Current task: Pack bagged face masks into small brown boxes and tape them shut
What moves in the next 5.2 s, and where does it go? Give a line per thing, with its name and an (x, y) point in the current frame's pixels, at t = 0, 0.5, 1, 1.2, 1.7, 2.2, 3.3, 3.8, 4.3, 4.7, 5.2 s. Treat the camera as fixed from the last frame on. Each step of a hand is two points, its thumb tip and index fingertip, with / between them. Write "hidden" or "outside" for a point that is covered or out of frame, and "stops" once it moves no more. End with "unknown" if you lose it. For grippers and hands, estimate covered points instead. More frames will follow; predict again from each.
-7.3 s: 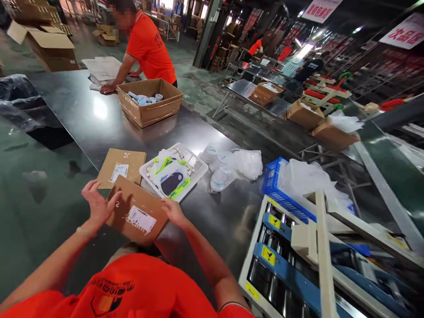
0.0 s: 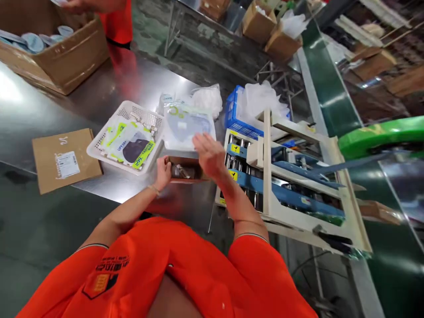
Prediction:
small brown cardboard box: (185, 170) (190, 170) (186, 171) (185, 170) (181, 172) (218, 150) hidden hidden hidden hidden hidden
small brown cardboard box: (66, 160) (66, 160) (66, 160) (66, 160) (66, 160) (66, 160) (76, 160) (80, 159) (69, 151) (182, 174) (183, 178)
black face mask in green and white bag: (188, 126) (187, 171) (189, 170) (186, 166) hidden hidden hidden hidden hidden hidden hidden
left hand: (170, 161)/(170, 157) (182, 166)/(175, 167) (186, 179)/(181, 172) (184, 173)/(179, 169) (178, 179)/(176, 161) (208, 157)/(211, 138) (53, 181)/(49, 183) (62, 182)/(56, 183) (62, 180)/(39, 180) (138, 164)/(133, 149) (124, 143)/(119, 137)
right hand: (198, 148)/(188, 140) (184, 173)/(185, 172) (198, 168)/(201, 171) (188, 168)/(192, 169) (186, 185)/(187, 162) (196, 188)/(200, 185) unknown

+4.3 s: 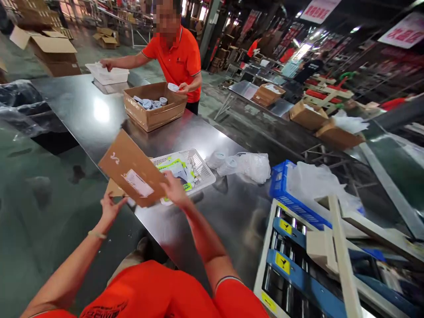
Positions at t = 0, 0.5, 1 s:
small brown cardboard box: (134, 170) (217, 231) (216, 237)
left hand: (124, 192)/(110, 184) (193, 206)/(194, 191) (180, 180)/(177, 174)
right hand: (163, 184)/(161, 177) (255, 253)/(244, 247) (246, 255)/(237, 248)

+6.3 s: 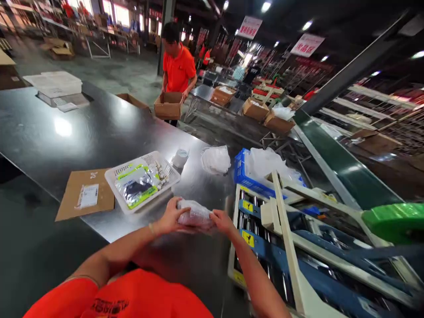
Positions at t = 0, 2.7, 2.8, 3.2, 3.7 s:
small brown cardboard box: (193, 226) (185, 218) (186, 218) (185, 218) (184, 215)
black face mask in green and white bag: (136, 186) (185, 213) (183, 216) (189, 219) (187, 212)
left hand: (187, 228)/(188, 210) (173, 205)/(170, 203) (176, 206)/(171, 205) (186, 223)/(185, 211) (181, 216)/(174, 207)
right hand: (206, 216)/(215, 222) (187, 221)/(188, 225) (186, 220)/(188, 223) (193, 216)/(193, 216) (192, 202)/(193, 204)

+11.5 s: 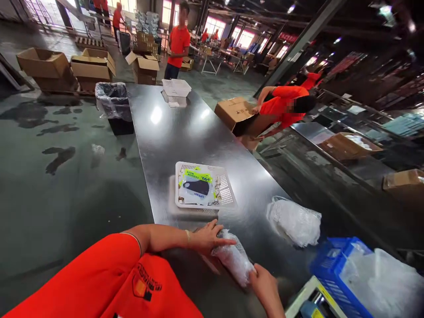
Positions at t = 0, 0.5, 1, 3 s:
small brown cardboard box: (211, 256) (229, 255) (214, 255) (221, 251)
black face mask in green and white bag: (196, 187) (196, 187) (196, 187) (220, 247)
left hand: (216, 259)/(232, 243) (216, 264)/(215, 248) (217, 268)/(222, 251) (212, 231)/(213, 223)

